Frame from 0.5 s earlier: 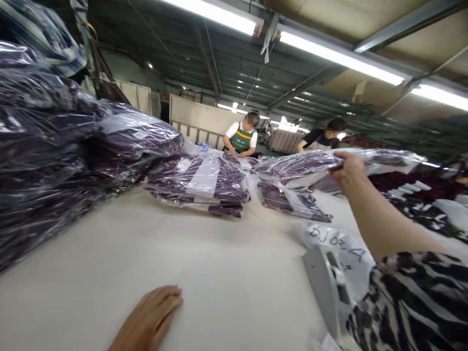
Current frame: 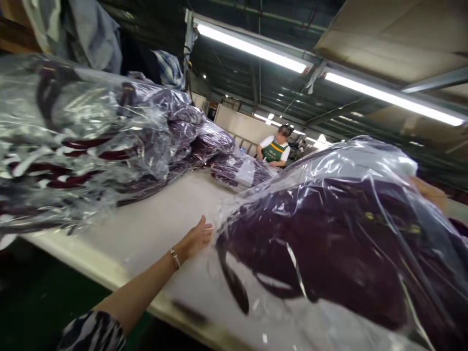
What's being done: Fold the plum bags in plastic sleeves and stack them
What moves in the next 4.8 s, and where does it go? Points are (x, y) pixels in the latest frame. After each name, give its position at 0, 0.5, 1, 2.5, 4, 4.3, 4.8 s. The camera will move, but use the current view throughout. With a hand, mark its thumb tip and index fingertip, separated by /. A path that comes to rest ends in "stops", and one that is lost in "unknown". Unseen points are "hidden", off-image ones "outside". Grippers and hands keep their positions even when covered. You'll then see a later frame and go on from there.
plum bag in plastic sleeve: (301, 202) (223, 262) (227, 260) (224, 253) (242, 257) (239, 262) (249, 254)

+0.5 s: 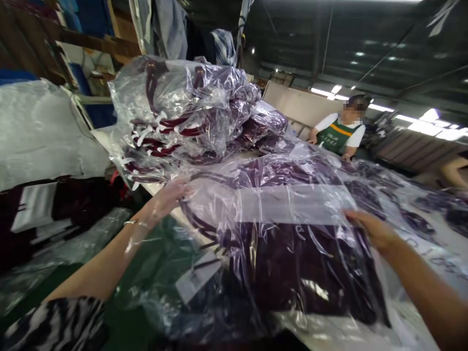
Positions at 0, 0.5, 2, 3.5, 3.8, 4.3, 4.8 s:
plum bag in plastic sleeve: (285, 229) (280, 231) (277, 225) (301, 233) (296, 237) (306, 233) (299, 231)
left hand: (185, 186)/(189, 183) (203, 198)/(196, 187) (212, 229)/(210, 234) (262, 297)/(260, 300) (245, 287)/(250, 296) (234, 250)/(239, 255) (226, 264)/(234, 248)
right hand: (328, 217)/(330, 221) (313, 234)/(316, 242) (304, 202)/(309, 209) unknown

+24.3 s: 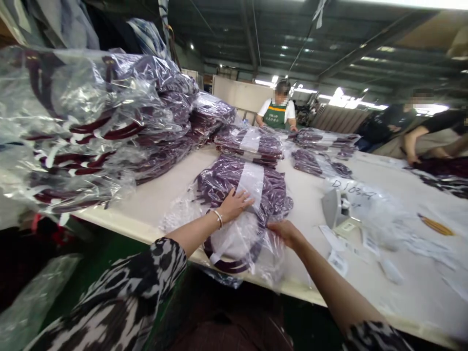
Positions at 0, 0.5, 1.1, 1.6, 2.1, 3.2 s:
plum bag in plastic sleeve: (243, 200) (245, 202) (244, 201) (243, 195) (245, 191) (247, 191)
left hand: (242, 204)/(254, 199) (245, 248)/(255, 236) (166, 202)/(157, 198) (151, 216)/(149, 215) (226, 187)/(230, 182) (240, 196)/(239, 195)
right hand: (263, 223)/(268, 222) (294, 268)/(297, 269) (288, 247)/(289, 239) (191, 224)/(198, 206) (239, 186)/(234, 188) (355, 211)/(356, 217)

